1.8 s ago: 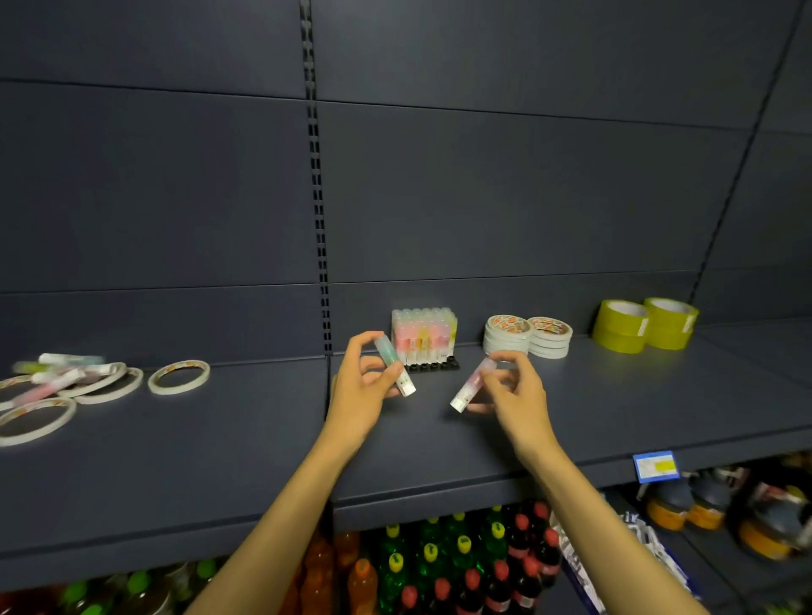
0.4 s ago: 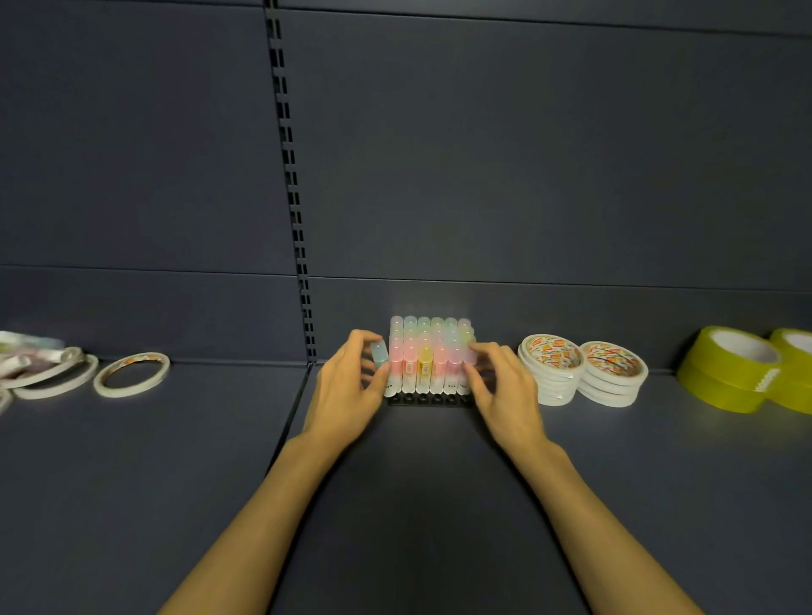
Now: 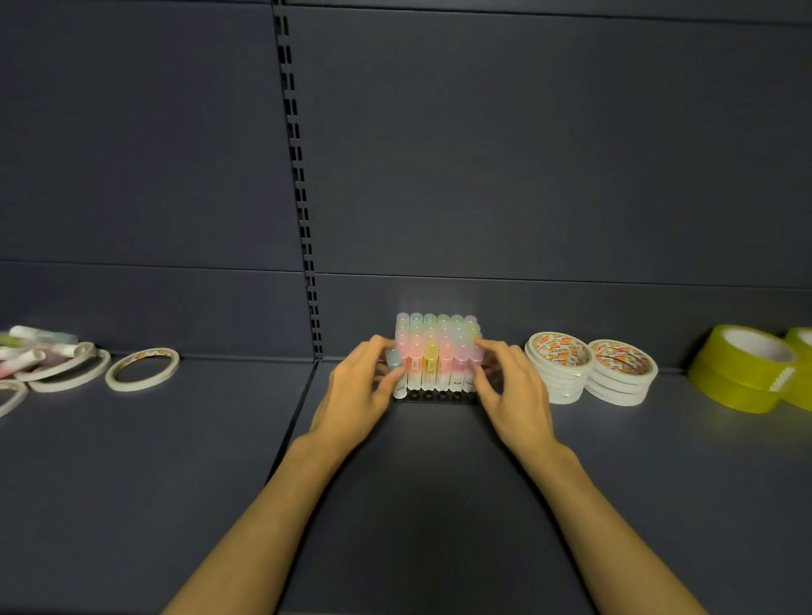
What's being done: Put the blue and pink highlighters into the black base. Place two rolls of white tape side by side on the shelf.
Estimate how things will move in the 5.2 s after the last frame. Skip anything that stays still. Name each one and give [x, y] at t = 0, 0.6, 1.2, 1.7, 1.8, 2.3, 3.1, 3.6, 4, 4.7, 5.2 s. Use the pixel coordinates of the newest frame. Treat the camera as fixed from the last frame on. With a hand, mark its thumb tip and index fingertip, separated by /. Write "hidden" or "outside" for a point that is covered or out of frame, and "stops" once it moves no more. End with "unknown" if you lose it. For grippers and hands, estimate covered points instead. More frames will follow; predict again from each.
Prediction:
white tape roll: [9, 398] [9, 398] [9, 398] [9, 398] [9, 398] [9, 398] [8, 407] [8, 393] [36, 375] [307, 463] [503, 459]
white tape roll: [142, 369] [142, 369] [142, 369] [142, 369] [142, 369] [142, 369] [135, 367] [137, 373] [140, 389] [429, 501] [621, 510]
left hand: [404, 369]/[397, 349] [363, 390]/[396, 355] [346, 385]/[344, 339] [70, 451]/[85, 398] outside/[15, 410] outside outside outside outside [266, 527]/[275, 522] [508, 516]/[510, 511]
right hand: [474, 367]/[478, 344] [482, 374]/[479, 342] [430, 374]/[428, 341] [176, 418]/[173, 387] [119, 431]/[118, 399] outside [88, 383]/[103, 363] [103, 389]/[109, 394] [97, 418]/[102, 418] [407, 571]/[401, 566] [629, 574]/[621, 564]

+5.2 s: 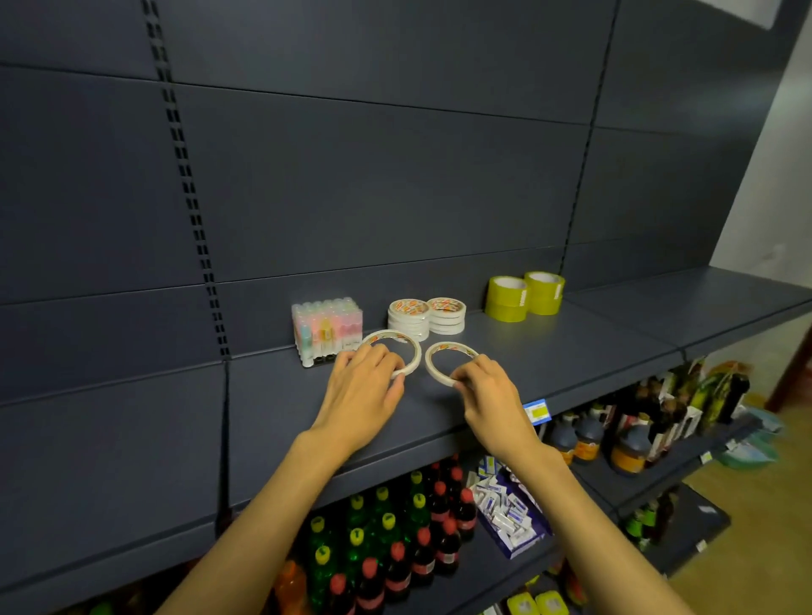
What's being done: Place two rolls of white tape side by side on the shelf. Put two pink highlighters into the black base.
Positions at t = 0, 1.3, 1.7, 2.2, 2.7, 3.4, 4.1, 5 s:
white tape roll: [390, 354] [408, 299] [409, 305] stops
white tape roll: [453, 364] [443, 304] stops
left hand: [398, 373]/[399, 373] [420, 304]/[417, 305] [424, 307]/[420, 307] [409, 309]/[398, 296] [268, 357]/[248, 336] outside outside outside
right hand: [460, 385]/[456, 382] [455, 313]/[447, 309] [457, 314]/[451, 304] [434, 310]/[426, 301] [301, 340]/[291, 332] outside outside outside

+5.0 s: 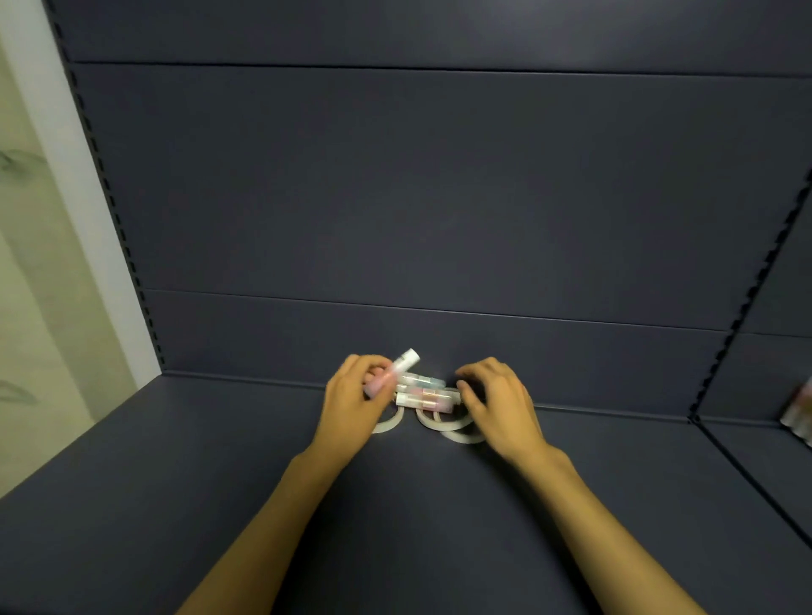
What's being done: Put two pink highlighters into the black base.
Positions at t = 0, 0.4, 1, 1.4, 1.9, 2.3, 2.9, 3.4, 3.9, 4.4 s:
pink highlighter: [392, 372] [372, 374] [372, 379] [380, 385] [409, 396] [483, 428] outside outside outside outside
pink highlighter: [426, 401] [422, 400] [425, 401] [425, 399] [485, 406] [590, 465] outside outside outside outside
left hand: [394, 379]/[392, 370] [375, 379]/[358, 361] [375, 377]/[369, 364] [380, 380]/[375, 369] [411, 385]/[411, 371] [485, 413]/[490, 389] outside outside outside outside
right hand: [461, 384]/[457, 378] [437, 407]/[435, 394] [443, 406]/[451, 401] [435, 401]/[439, 394] [499, 388]/[496, 383] [609, 444]/[607, 438] outside outside outside outside

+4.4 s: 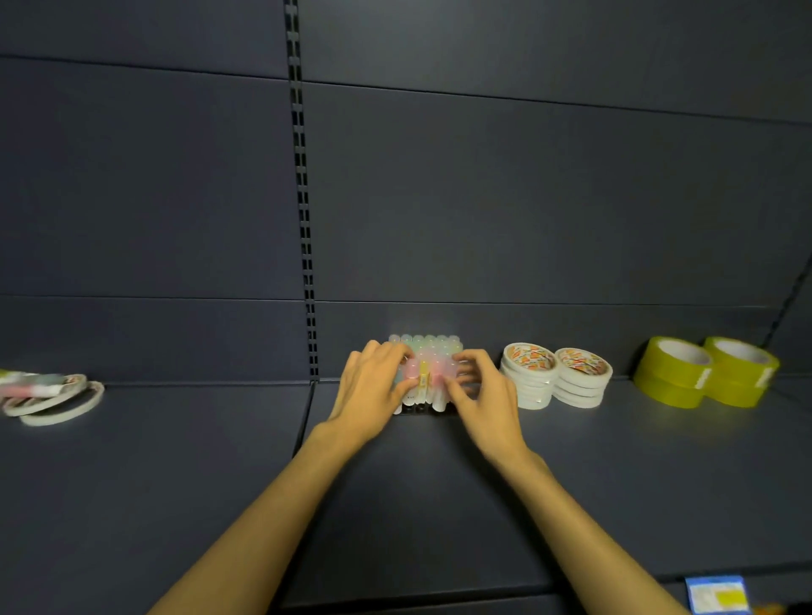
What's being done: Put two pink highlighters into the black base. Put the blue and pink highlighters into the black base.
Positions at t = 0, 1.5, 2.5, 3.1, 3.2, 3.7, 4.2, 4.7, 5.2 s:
pink highlighter: [411, 380] [422, 393] hidden hidden hidden hidden hidden hidden hidden
blue highlighter: [54, 373] [54, 373] [54, 373] [54, 380] [62, 381] [75, 366] [23, 353] [125, 365] [279, 442]
pink highlighter: [25, 391] [25, 391] [25, 391] [24, 391] [27, 391] [52, 398] [25, 364] [78, 387] [252, 494]
left hand: [417, 377]/[411, 359] [263, 409]/[258, 369] outside outside outside [1, 372]/[19, 360] outside [34, 364]/[33, 351] [203, 468]/[207, 447]
right hand: [446, 379]/[454, 363] [310, 413]/[298, 396] outside [25, 378]/[32, 366] [24, 377]/[33, 367] [5, 390]/[34, 381] outside [59, 377]/[56, 349] [240, 484]/[246, 449]

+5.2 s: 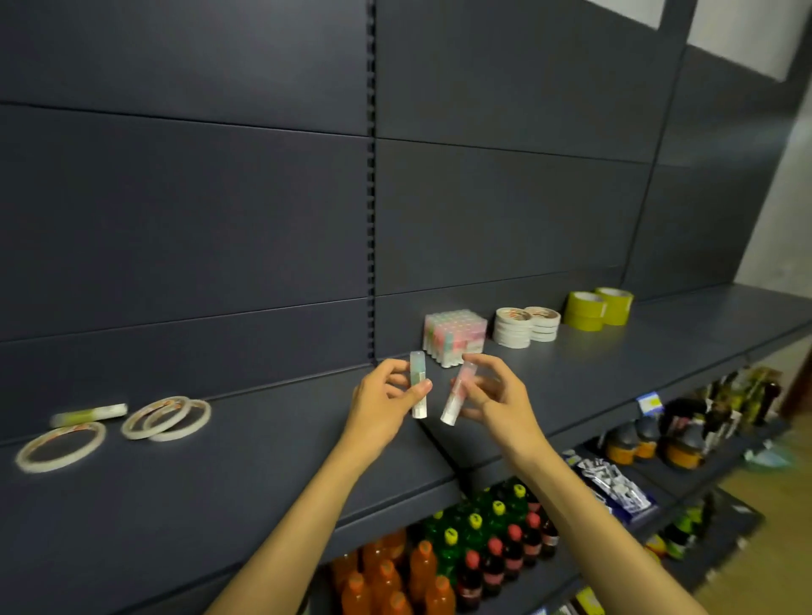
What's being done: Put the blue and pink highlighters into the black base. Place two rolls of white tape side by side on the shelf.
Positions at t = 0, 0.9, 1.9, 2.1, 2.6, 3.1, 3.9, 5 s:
blue highlighter: [419, 384] [503, 348] [486, 336] [486, 336] [487, 336] [492, 336] hidden hidden
pink highlighter: [458, 393] [554, 369] [492, 335] [486, 337] [480, 341] [481, 341] hidden hidden
left hand: [429, 384]/[420, 376] [502, 345]/[492, 327] [482, 337]/[475, 328] [475, 338]/[474, 325] [475, 342]/[471, 327] [477, 341]/[475, 322] [311, 439]/[280, 409] [100, 444]/[96, 426]
right hand: [462, 382]/[461, 362] [561, 359]/[565, 347] [500, 328]/[497, 316] [494, 329]/[490, 318] [487, 336]/[480, 326] [490, 341]/[482, 328] [330, 420]/[318, 411] [172, 417]/[166, 409]

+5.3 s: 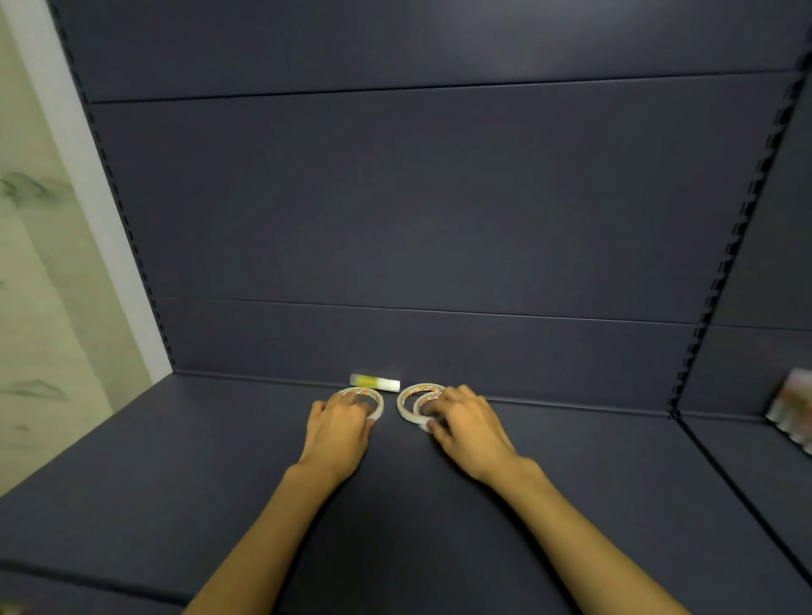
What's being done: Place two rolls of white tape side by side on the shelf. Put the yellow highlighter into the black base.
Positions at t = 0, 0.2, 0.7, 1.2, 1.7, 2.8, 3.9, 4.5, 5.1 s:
white tape roll: [360, 404] [364, 402] [417, 409] [664, 467] outside outside outside outside hidden
white tape roll: [424, 403] [422, 404] [479, 413] [779, 511] outside outside outside outside hidden
left hand: [370, 410]/[369, 412] [368, 406]/[371, 407] [421, 423]/[426, 420] [687, 500]/[693, 488] outside outside outside outside [630, 573]/[587, 512]
right hand: [429, 417]/[423, 404] [428, 419]/[425, 409] [486, 441]/[486, 441] [786, 562]/[789, 558] outside outside outside outside [672, 529]/[645, 508]

